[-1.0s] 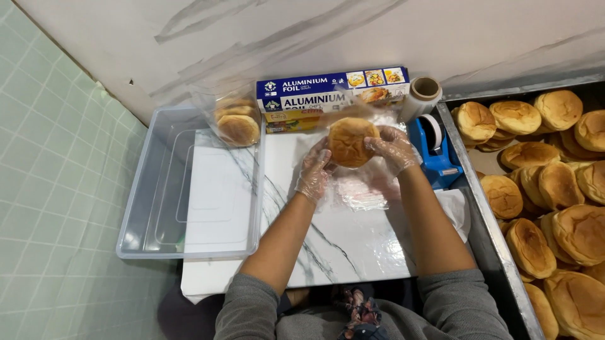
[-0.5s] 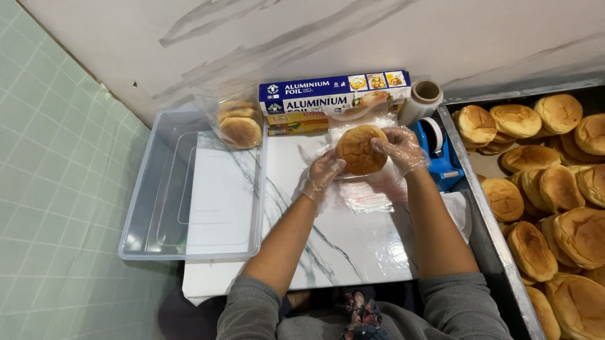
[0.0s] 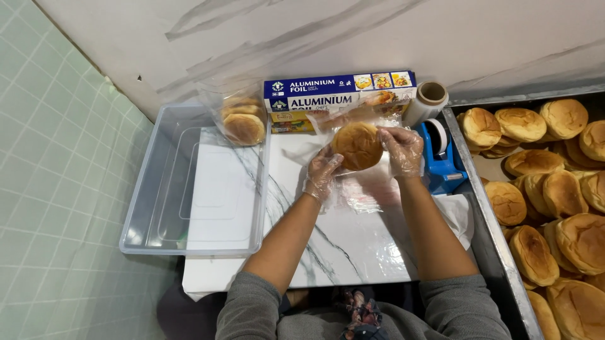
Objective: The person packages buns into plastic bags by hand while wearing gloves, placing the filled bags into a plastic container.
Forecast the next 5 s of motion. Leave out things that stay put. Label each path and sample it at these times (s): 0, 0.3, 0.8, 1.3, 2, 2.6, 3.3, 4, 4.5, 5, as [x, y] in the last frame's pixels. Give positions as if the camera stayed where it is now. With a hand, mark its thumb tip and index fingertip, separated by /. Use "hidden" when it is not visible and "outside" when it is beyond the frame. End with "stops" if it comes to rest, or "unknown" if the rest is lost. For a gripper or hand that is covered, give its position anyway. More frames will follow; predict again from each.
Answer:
golden bun in a clear plastic bag: [357, 146] [355, 147] [358, 153] [355, 152] [355, 146] [356, 152] [184, 92] [162, 121] [167, 123] [166, 125]
left hand: [347, 156]/[337, 143] [329, 149]/[328, 150] [330, 149]/[332, 144] [323, 145]/[326, 146] [344, 156]/[333, 143] [348, 159]/[339, 145] [183, 102]/[166, 104] [163, 129]/[151, 133] [173, 130]/[158, 134] [140, 132]/[107, 128]
right hand: [377, 130]/[379, 129] [376, 133]/[376, 134] [374, 134]/[373, 136] [379, 133]/[378, 135] [381, 128]/[382, 130] [367, 154]/[370, 134] [396, 127]/[385, 126] [387, 131]/[383, 128] stops

